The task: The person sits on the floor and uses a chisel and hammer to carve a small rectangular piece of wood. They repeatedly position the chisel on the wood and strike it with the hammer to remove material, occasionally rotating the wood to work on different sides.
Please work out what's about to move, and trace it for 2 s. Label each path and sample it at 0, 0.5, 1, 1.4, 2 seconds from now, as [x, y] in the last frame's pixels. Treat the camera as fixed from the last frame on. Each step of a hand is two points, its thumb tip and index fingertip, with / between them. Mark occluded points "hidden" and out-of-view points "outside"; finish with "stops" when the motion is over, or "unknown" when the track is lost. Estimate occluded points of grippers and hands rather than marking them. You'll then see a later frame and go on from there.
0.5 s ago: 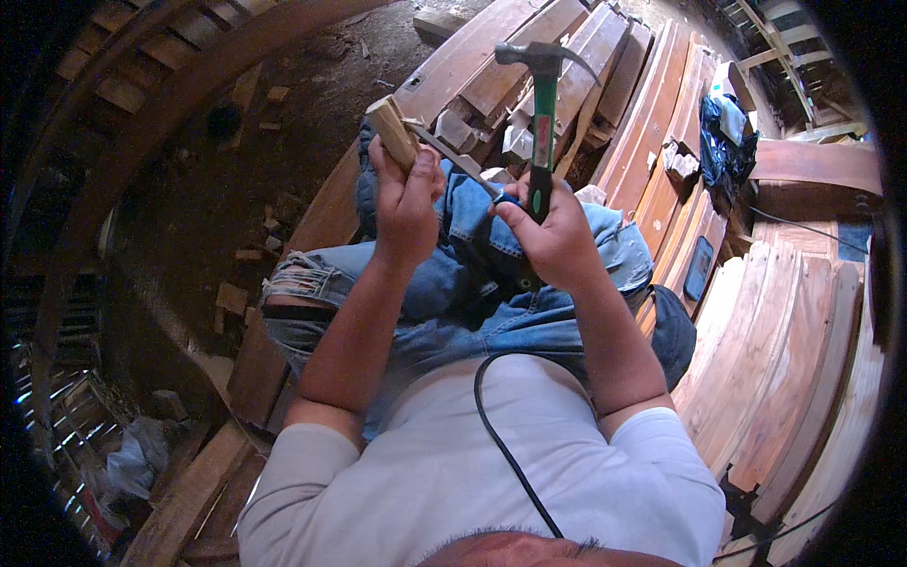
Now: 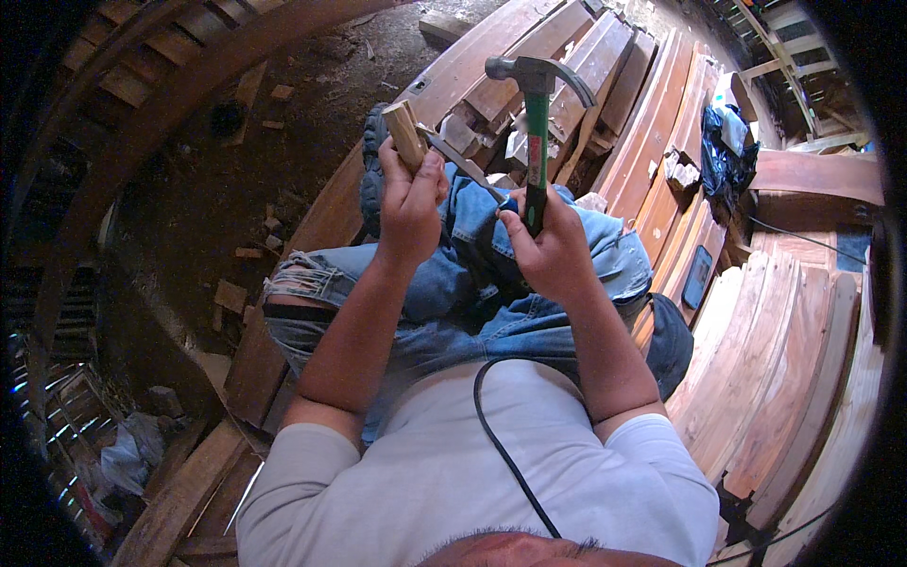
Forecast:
green-handled claw hammer: [537, 153] [545, 165] [538, 151] [523, 163] [511, 191]
blue-handled chisel: [490, 190] [493, 198] [495, 188] [482, 198] [460, 209]
left hand: [431, 153]/[416, 135] [439, 156]/[421, 134] [436, 156]/[422, 139] [439, 151]/[415, 137] [404, 134]/[413, 135]
right hand: [507, 217]/[522, 203] [508, 217]/[521, 214] [513, 211]/[529, 202] [491, 215]/[498, 205] [485, 254]/[491, 239]

